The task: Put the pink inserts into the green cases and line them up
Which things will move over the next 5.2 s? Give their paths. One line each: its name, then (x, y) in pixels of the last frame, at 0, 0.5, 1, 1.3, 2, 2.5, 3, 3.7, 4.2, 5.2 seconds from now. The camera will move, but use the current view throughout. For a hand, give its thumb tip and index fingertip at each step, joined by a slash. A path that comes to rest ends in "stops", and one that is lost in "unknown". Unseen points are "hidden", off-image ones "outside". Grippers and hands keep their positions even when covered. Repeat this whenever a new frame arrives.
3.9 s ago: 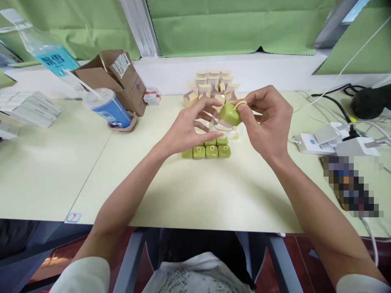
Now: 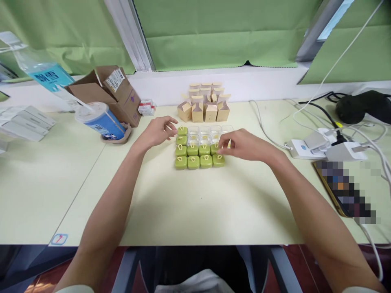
green case with loop: (218, 160) (229, 134) (246, 107) (239, 106) (194, 121) (194, 122) (194, 128) stops
left hand: (178, 133)/(179, 126) (183, 129)/(186, 128) (185, 127)/(187, 126) (171, 118)/(172, 119) (183, 122)/(186, 121) (188, 128)/(187, 121) stops
right hand: (221, 148)/(223, 149) (232, 132)/(236, 132) (252, 93)/(242, 101) (235, 105)/(235, 94) (197, 127)/(190, 118) (195, 127)/(191, 120) (196, 132)/(191, 125) (197, 127)/(193, 127) (196, 127)/(192, 126) (224, 144)/(224, 143)

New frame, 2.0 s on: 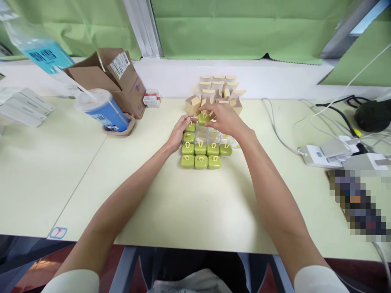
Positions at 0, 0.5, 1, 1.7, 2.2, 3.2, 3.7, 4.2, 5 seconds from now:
green case with loop: (204, 118) (204, 119) (202, 125) stops
green case with loop: (225, 150) (225, 150) (225, 150) (225, 150) (225, 150) (234, 148) (202, 130) (203, 134) (203, 134)
left hand: (192, 119)/(194, 117) (197, 126)/(195, 117) stops
right hand: (206, 125)/(200, 114) (205, 124)/(200, 117) (204, 130)/(200, 122) (206, 125)/(201, 124) (205, 125)/(201, 124) (236, 146)/(237, 145) (207, 125)/(209, 125) (206, 129)/(202, 129) (205, 129)/(201, 129)

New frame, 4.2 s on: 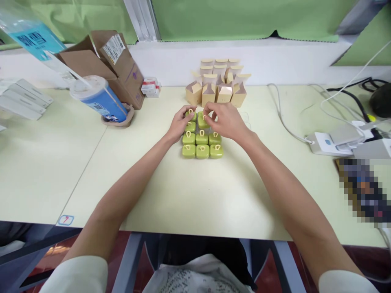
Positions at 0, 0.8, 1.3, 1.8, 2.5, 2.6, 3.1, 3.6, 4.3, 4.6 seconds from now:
green case with loop: (215, 139) (215, 139) (215, 139) (215, 139) (215, 139) (215, 139) (215, 139) (217, 134) (218, 109) (217, 113)
left hand: (197, 112)/(196, 109) (196, 112)/(196, 108) (196, 113)/(197, 108) (196, 112)/(196, 109) (188, 103)/(196, 111) (188, 103)/(196, 111) (183, 101)/(195, 109) (181, 100)/(194, 108) (186, 102)/(196, 110) (186, 102)/(196, 109)
right hand: (207, 116)/(202, 117) (206, 116)/(201, 116) (207, 120)/(201, 120) (207, 122)/(203, 124) (205, 123)/(202, 108) (205, 124)/(202, 109) (214, 117)/(209, 115) (224, 130)/(222, 133) (221, 102)/(219, 105) (221, 105)/(218, 107)

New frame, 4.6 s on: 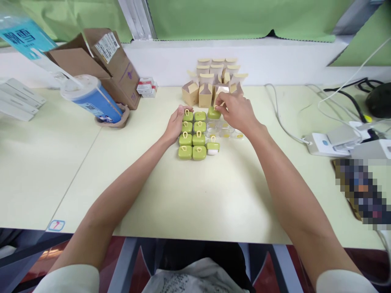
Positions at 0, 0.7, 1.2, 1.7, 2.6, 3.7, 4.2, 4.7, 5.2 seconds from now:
green case with loop: (213, 147) (213, 147) (213, 147) (213, 147) (213, 147) (214, 152) (219, 117) (216, 121) (214, 124)
right hand: (218, 105)/(215, 108) (216, 111)/(212, 111) (216, 114)/(211, 112) (215, 113)/(211, 111) (234, 116)/(225, 112) (223, 145)/(221, 150) (228, 110)/(226, 114) (222, 116)/(218, 121) (221, 118)/(215, 122)

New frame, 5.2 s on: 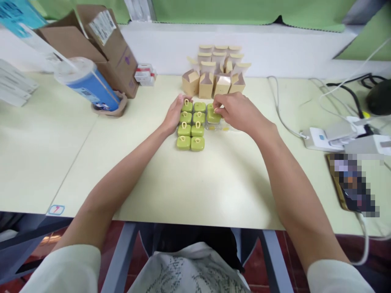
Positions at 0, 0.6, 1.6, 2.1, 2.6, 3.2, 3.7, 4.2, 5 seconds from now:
green case with loop: (197, 130) (197, 130) (197, 130) (197, 130) (197, 130) (197, 132) (222, 94) (227, 105) (224, 111)
right hand: (220, 111)/(214, 114) (217, 115)/(212, 117) (213, 111)/(214, 112) (211, 121)/(211, 98) (211, 129)/(207, 101) (202, 123)/(196, 125) (224, 86)/(223, 88) (232, 99)/(224, 100) (229, 106)/(224, 108)

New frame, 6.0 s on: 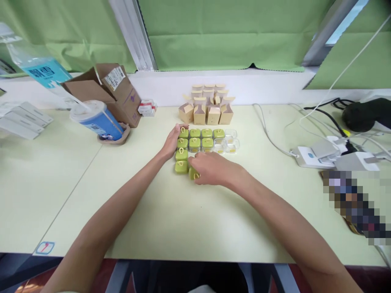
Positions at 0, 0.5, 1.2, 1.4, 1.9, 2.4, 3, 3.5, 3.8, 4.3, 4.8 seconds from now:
green case with loop: (194, 173) (235, 113) (232, 129) (231, 131) (232, 133) stops
green case with loop: (181, 167) (181, 167) (181, 167) (181, 167) (181, 167) (181, 167) (181, 167) (217, 142) (222, 139) (220, 142) (220, 144)
right hand: (196, 179)/(194, 173) (240, 108)/(238, 112) (235, 123)/(229, 128) (234, 125)/(229, 129) (235, 127)/(230, 129) (233, 132)/(230, 135) (186, 163)/(184, 159) (215, 137)/(213, 142) (226, 133)/(224, 137) (223, 137)/(222, 141) (210, 134)/(207, 132)

